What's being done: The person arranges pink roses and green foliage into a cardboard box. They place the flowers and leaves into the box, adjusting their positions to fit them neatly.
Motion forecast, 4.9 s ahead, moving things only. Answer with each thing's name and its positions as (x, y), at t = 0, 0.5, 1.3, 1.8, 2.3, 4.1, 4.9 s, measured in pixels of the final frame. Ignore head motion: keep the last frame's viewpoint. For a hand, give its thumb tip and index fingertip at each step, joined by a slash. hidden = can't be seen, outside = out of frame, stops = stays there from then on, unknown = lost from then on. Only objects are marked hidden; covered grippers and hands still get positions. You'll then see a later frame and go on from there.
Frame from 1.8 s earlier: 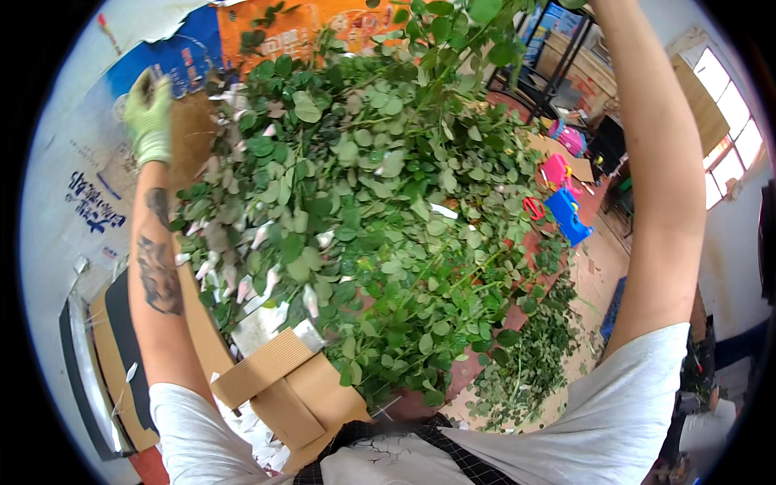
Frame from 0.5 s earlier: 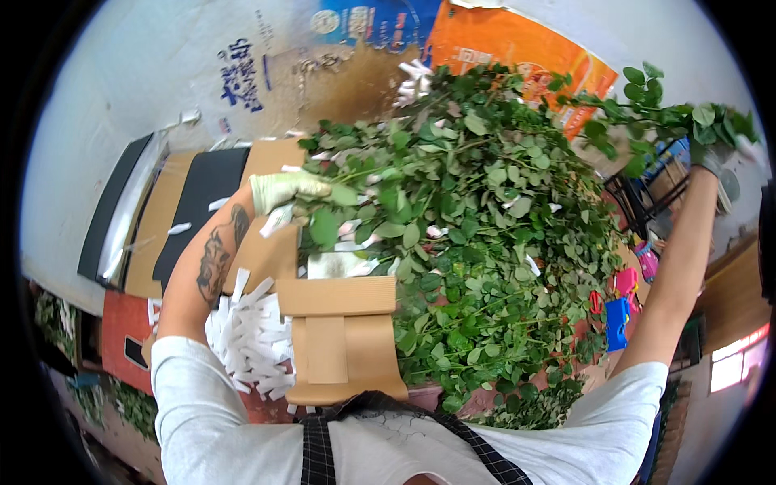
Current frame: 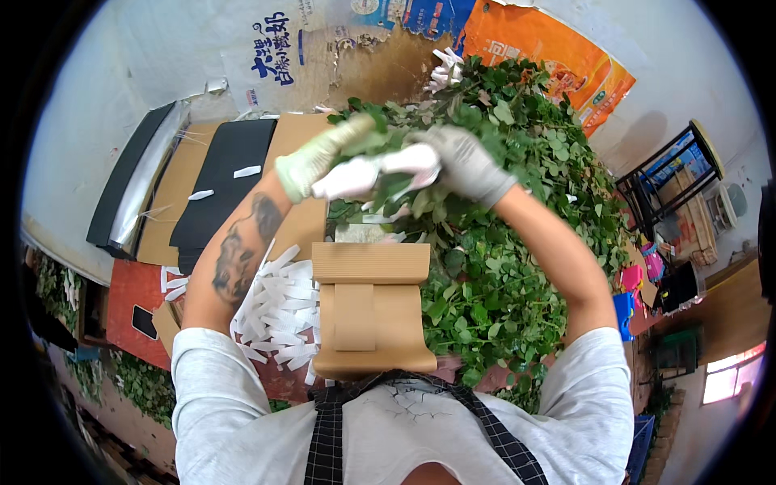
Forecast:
bunch of pink roses with leafy stems: (418, 176) (697, 133) (379, 308) (385, 304) (392, 310) (407, 303) (393, 309)
single pink rose with leafy stem: hidden hidden hidden hidden (370, 347) (366, 346) (604, 258)
brown corrugated cardboard wrapper: (371, 325) (378, 324) (388, 361) (372, 368) stops
left hand: (361, 124)/(388, 144) (355, 384)/(355, 354) (355, 380)/(357, 350) (338, 314)/(345, 302) (359, 322)/(370, 316) (360, 321)/(368, 311) (363, 352)/(374, 340)
right hand: (428, 163)/(411, 136) (646, 159)/(651, 124) (396, 333)/(386, 310) (399, 326)/(392, 312) (385, 343)/(378, 338) (394, 349)/(381, 341) (595, 224)/(589, 191)

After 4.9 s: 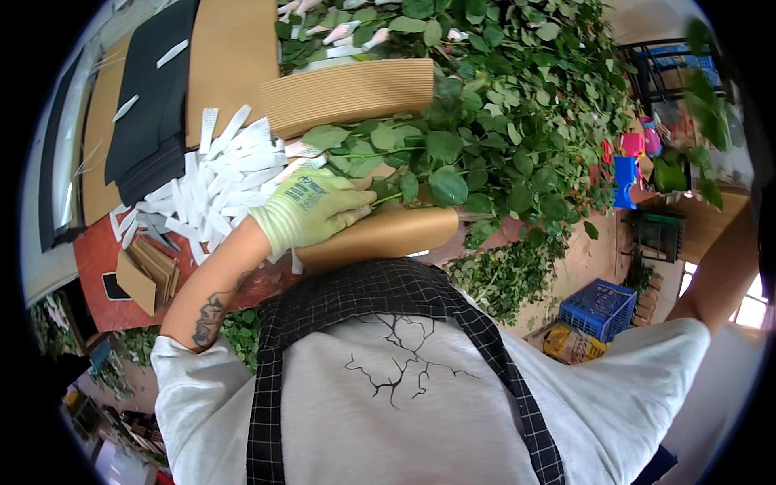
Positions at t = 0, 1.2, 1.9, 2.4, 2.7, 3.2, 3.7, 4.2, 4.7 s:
bunch of pink roses with leafy stems: (388, 152) (375, 148) (367, 150) (356, 155) (353, 156) (356, 153) (361, 150) (362, 152) (369, 147)
single pink rose with leafy stem: (709, 115) (383, 204) (360, 216) (346, 212) (345, 210) (343, 200) (341, 200) (343, 205) (346, 205)
brown corrugated cardboard wrapper: (376, 230) (376, 230) (376, 230) (376, 230) (376, 230) (368, 239) (371, 247) (365, 247) (355, 235)
left hand: (358, 217)/(368, 197) (340, 212)/(343, 193) (338, 195)/(328, 184) (300, 204)/(301, 213) (292, 288)/(285, 278) (331, 285)/(311, 271) (325, 277)/(314, 303) (322, 280)/(313, 292) (268, 226)/(263, 208)
right hand: (703, 72)/(694, 33) (402, 201)/(387, 191) (381, 214)/(379, 210) (362, 206)/(360, 203) (362, 206)/(361, 202) (357, 201)/(359, 194) (358, 199)/(352, 191) (360, 202)/(354, 195) (363, 204)/(353, 198)

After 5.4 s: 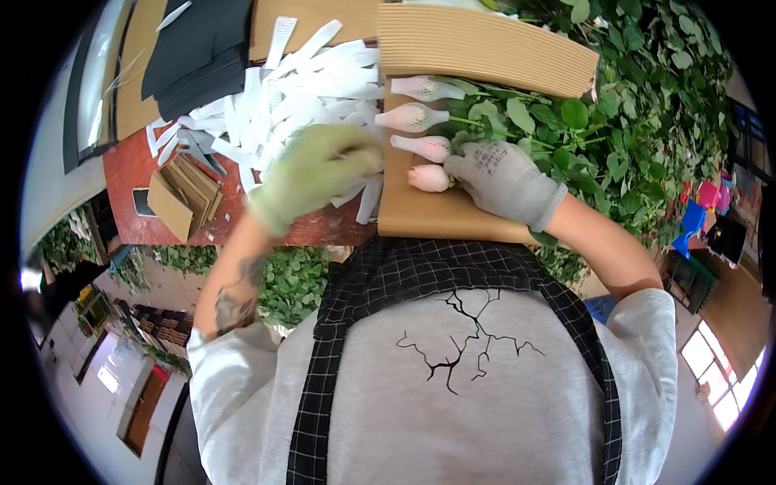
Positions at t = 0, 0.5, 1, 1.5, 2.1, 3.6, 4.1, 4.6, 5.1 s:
bunch of pink roses with leafy stems: (479, 121) (479, 121) (479, 121) (479, 121) (479, 121) (516, 129) (526, 140) (510, 144) (515, 135)
single pink rose with leafy stem: (436, 179) (445, 176) (448, 178) (485, 183) (445, 184) (749, 293) (676, 403) hidden hidden
left hand: (374, 160)/(373, 159) (429, 158)/(416, 158) (408, 191)/(415, 170) (383, 172)/(389, 165) (358, 185)/(368, 169) (441, 159)/(442, 150) (433, 153)/(447, 141) (437, 203)/(446, 176) (418, 150)/(437, 140)
right hand: (463, 180)/(457, 174) (474, 175)/(468, 171) (487, 180)/(473, 175) (501, 189)/(493, 181) (519, 190)/(477, 175) unknown

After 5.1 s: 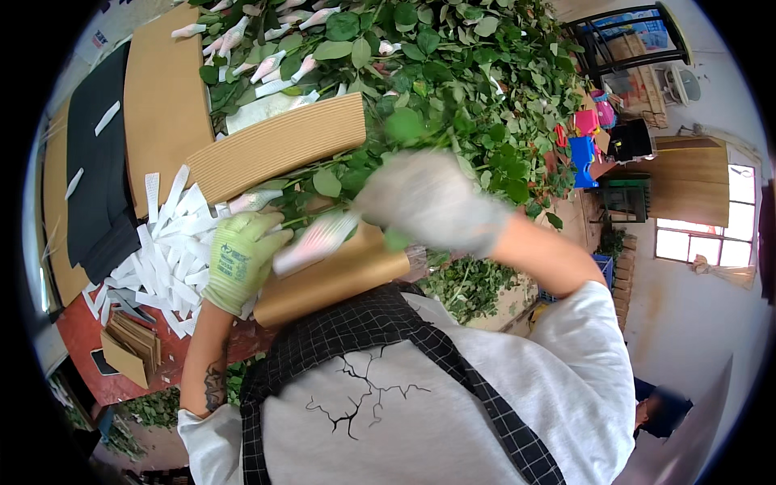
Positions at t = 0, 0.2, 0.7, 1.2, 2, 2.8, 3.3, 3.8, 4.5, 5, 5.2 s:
bunch of pink roses with leafy stems: (327, 200) (337, 203) (316, 203) (321, 206) (327, 207) (318, 209) (332, 217) (318, 213) (324, 228) (323, 235) (327, 243)
white foam net sleeve: hidden hidden (254, 243) (254, 243) (254, 243) (279, 252) (247, 263) hidden hidden hidden hidden
white foam net sleeve: hidden hidden (259, 198) (259, 198) (259, 198) (259, 198) (259, 198) (259, 198) (273, 226) (273, 230) (267, 233)
left hand: (274, 247)/(284, 233) (281, 249)/(296, 233) (292, 283)/(303, 256) (281, 280)/(277, 265) (271, 307)/(262, 264) (270, 263)/(266, 247) (222, 279)/(218, 260) (317, 316)/(297, 281) (316, 298)/(295, 263) (259, 238)/(258, 226) (246, 241)/(247, 230)
right hand: (385, 207)/(374, 203) (672, 89)/(675, 71) (319, 219)/(309, 209) (332, 258)/(334, 252) (334, 258)/(339, 254) (323, 247)/(304, 233) (321, 250)/(287, 233) (332, 244)/(296, 238) (323, 219)/(288, 206) (313, 227)/(287, 211) (307, 226)/(283, 211)

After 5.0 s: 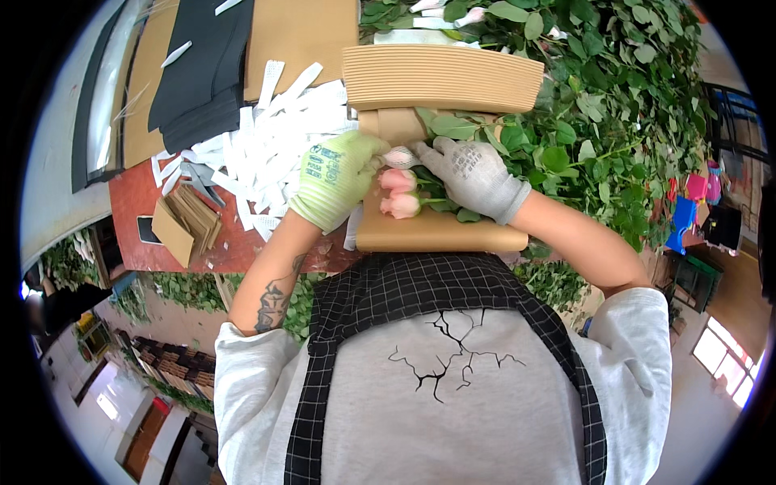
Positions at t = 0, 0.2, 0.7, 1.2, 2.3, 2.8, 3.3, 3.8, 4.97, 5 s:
bunch of pink roses with leafy stems: (443, 182) (442, 191) (431, 188) (439, 184) (463, 184) (456, 176) (473, 183) stops
left hand: (380, 159)/(384, 147) (367, 157)/(372, 147) (299, 152)/(298, 141) (412, 241)/(402, 208) (402, 214)/(399, 177) (402, 212)/(391, 180) (413, 212)/(402, 188) (423, 160)/(428, 121) outside outside
right hand: (438, 171)/(416, 145) (432, 168)/(413, 143) (427, 168)/(405, 142) (440, 172)/(411, 149) (584, 46)/(579, 36) (514, 22)/(503, 14) unknown

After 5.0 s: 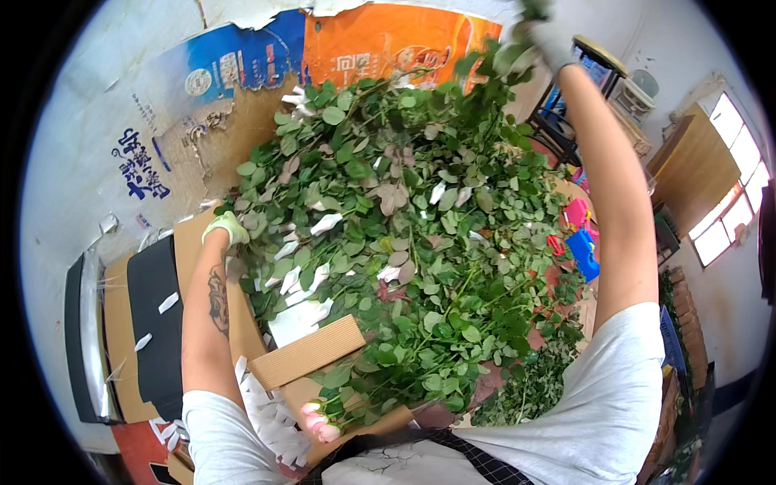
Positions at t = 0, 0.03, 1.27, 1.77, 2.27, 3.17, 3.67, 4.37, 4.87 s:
bunch of pink roses with leafy stems: (376, 394) (376, 394) (376, 394) (382, 393) (373, 399) (362, 411) stops
pair of pink roses in net sleeves: (509, 55) (531, 49) (580, 60) (354, 363) (328, 379) (322, 377) (324, 377) (316, 379) (323, 377)
leafy rose with white net sleeve: (242, 212) (243, 208) (202, 228) (168, 328) stops
left hand: (245, 233)/(232, 218) (246, 229)/(234, 213) (173, 260)/(169, 242) (354, 431)/(332, 407) (352, 427)/(337, 417) (324, 420)/(320, 413) (296, 399)/(296, 393) (349, 420)/(327, 404) (344, 420)/(329, 402)
right hand: (502, 42)/(499, 32) (522, 27)/(522, 18) (609, 66)/(613, 52) (366, 355)/(349, 340) (351, 385)/(330, 372) (342, 383)/(317, 378) (339, 379)/(320, 374) (327, 373)/(312, 364) (339, 367)/(318, 357)

